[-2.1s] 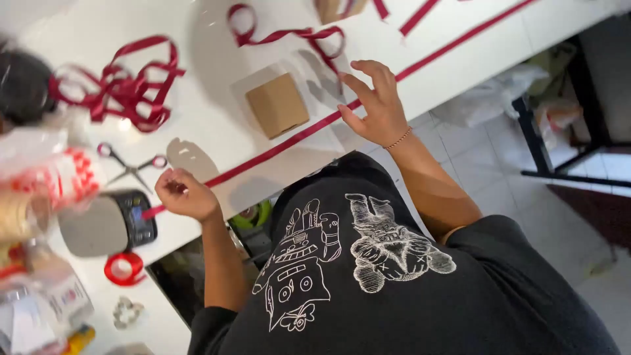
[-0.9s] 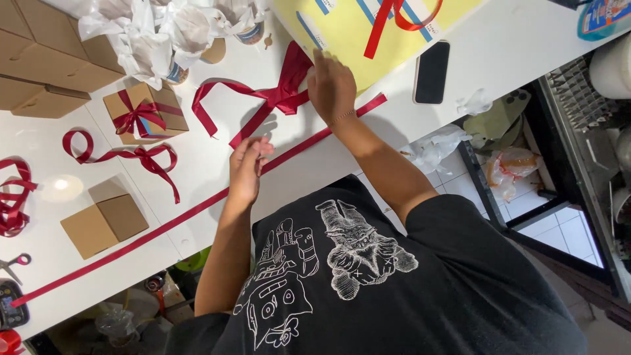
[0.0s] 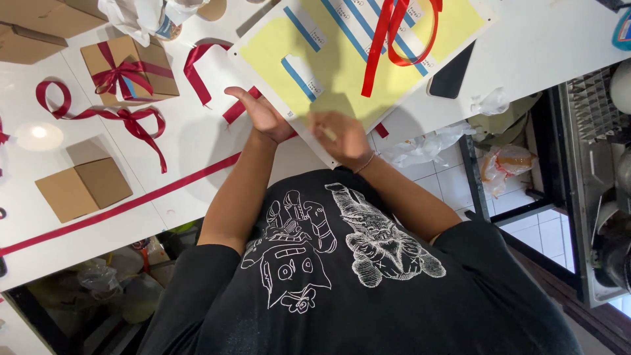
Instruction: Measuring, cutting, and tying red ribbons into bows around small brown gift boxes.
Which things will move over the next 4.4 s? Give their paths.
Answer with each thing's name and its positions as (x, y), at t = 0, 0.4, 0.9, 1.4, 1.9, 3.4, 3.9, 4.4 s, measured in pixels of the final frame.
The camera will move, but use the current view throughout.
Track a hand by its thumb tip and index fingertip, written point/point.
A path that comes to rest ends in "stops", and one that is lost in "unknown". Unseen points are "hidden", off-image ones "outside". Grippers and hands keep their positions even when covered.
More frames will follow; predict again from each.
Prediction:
yellow sticker sheet: (360, 54) (375, 59) (369, 57) (373, 60) (368, 68) (372, 56) (372, 61) (477, 128)
looped bright red ribbon: (399, 32) (401, 30) (392, 31) (384, 35) (398, 38) (400, 31) stops
blue and white label sticker: (307, 28) (316, 37) (305, 44) (312, 62) (310, 32) (311, 40) (311, 43) (309, 89)
left hand: (229, 93)/(291, 63) (295, 75)/(303, 71) (302, 72)/(295, 63) (310, 75)/(302, 56) (304, 73)/(296, 60) unknown
right hand: (315, 128)/(310, 118) (310, 79)/(312, 60) (323, 71)/(319, 62) (316, 68)/(309, 61) (330, 38)/(326, 43) (332, 53)/(331, 60) (328, 58)/(329, 65) (331, 75)/(336, 83)

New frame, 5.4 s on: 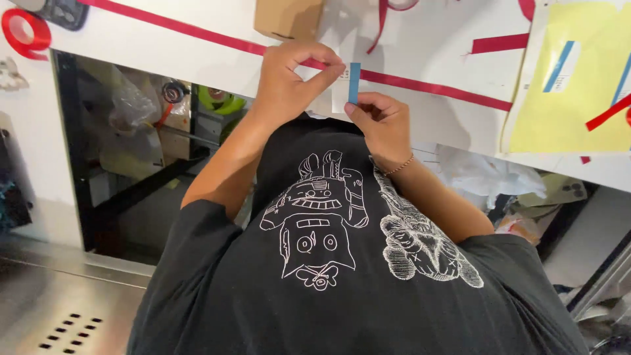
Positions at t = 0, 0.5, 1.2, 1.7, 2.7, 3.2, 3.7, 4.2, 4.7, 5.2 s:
small brown cardboard box: (288, 17) (288, 17) (288, 17) (288, 17) (350, 23) (353, 27) (343, 22) (335, 14) (333, 11) outside
blue and white label sticker: (346, 87) (335, 55) (336, 49) (341, 51) (341, 51) (348, 44) (346, 34) (343, 24) stops
left hand: (343, 64)/(339, 68) (326, 27)/(320, 31) (328, 19)/(323, 24) (332, 18)/(320, 29) (331, 18)/(333, 19) (346, 51)/(344, 26) (351, 40)/(344, 24) (342, 33)/(340, 20) (356, 31)/(340, 21) (344, 38)/(339, 19)
right hand: (346, 105)/(347, 100) (341, 81)/(344, 78) (343, 72)/(344, 71) (348, 73)/(350, 71) (348, 72)/(350, 72) (347, 61)/(358, 60) (345, 50)/(359, 53) (370, 62)/(379, 61) (369, 64)/(375, 65) (349, 27)/(340, 11)

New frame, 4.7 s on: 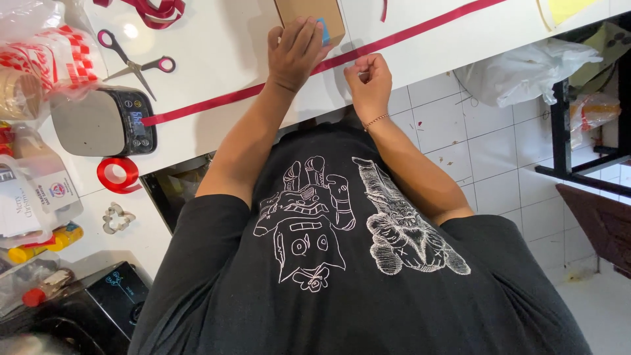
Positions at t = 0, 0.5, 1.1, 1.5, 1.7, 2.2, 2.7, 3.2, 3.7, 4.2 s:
small brown cardboard box: (311, 20) (313, 6) (315, 20) (294, 47) (284, 59) (306, 51) (306, 51) (301, 52) (311, 56) (316, 49)
long dark red ribbon: (361, 51) (361, 51) (361, 51) (361, 51) (248, 80) (336, 43) (341, 50) (253, 50) (338, 4) (319, 14)
blue and white label sticker: (322, 32) (320, 31) (318, 31) (307, 58) (301, 71) (310, 70) (310, 70) (307, 72) (321, 73) (322, 68)
left hand: (335, 37)/(318, 28) (324, 44)/(317, 27) (246, 87)/(245, 82) (177, 127)/(169, 129) (163, 120)/(169, 131) (173, 94)/(171, 108) (147, 76)/(152, 85) (144, 78)/(148, 94) (149, 66)/(153, 87) (160, 53)/(162, 74)
right hand: (350, 68)/(356, 67) (328, 33)/(317, 19) (352, 46)/(362, 4) unknown

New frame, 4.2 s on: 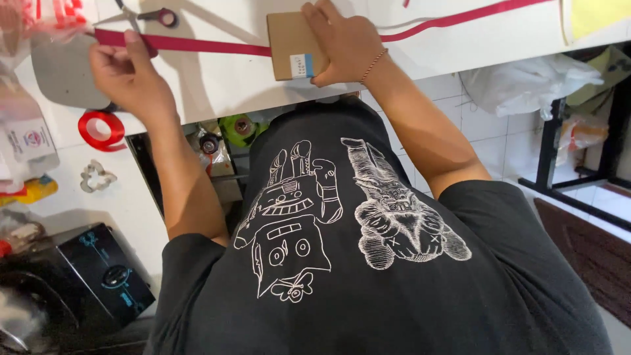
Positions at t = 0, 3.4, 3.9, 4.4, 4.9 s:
small brown cardboard box: (297, 45) (266, 48) stops
long dark red ribbon: (256, 50) (299, 15) (274, 5) (282, 27) (304, 22)
left hand: (122, 37)/(124, 59) (284, 14)/(287, 18) (287, 14)/(285, 24) (228, 31)/(212, 20) (253, 63)/(246, 59)

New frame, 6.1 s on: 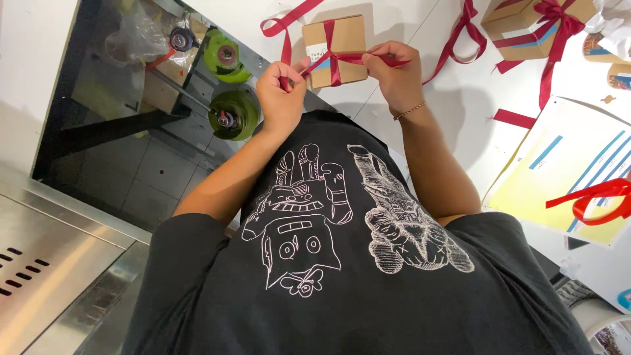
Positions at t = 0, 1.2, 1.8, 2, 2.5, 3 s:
small brown cardboard box: (335, 51) (326, 63) (323, 64) (324, 59) (318, 54) (305, 67)
long dark red ribbon: (332, 56) (324, 65) (322, 66) (322, 61) (317, 58) (310, 76)
blue and white label sticker: (317, 57) (309, 68) (306, 72) (307, 67) (302, 62) (305, 82)
left hand: (300, 78)/(297, 87) (283, 65)/(266, 59) (292, 71)/(267, 73) (293, 66)/(291, 73) (291, 70)/(286, 73) (300, 100)/(298, 105)
right hand: (365, 58)/(365, 63) (361, 54)/(362, 62) (354, 51)/(381, 66) (356, 47)/(354, 50) (295, 78)/(350, 35) (292, 93)/(325, 31)

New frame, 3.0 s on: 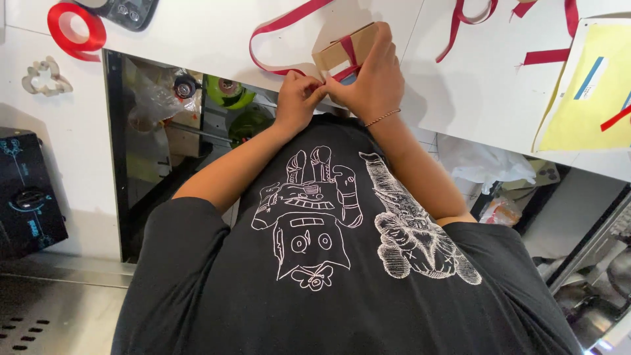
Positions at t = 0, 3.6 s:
small brown cardboard box: (347, 57) (387, 62)
long dark red ribbon: (345, 67) (383, 63)
blue and white label sticker: (343, 73) (392, 81)
left hand: (326, 88)/(322, 92) (391, 20)/(403, 6)
right hand: (326, 81)/(378, 26) outside

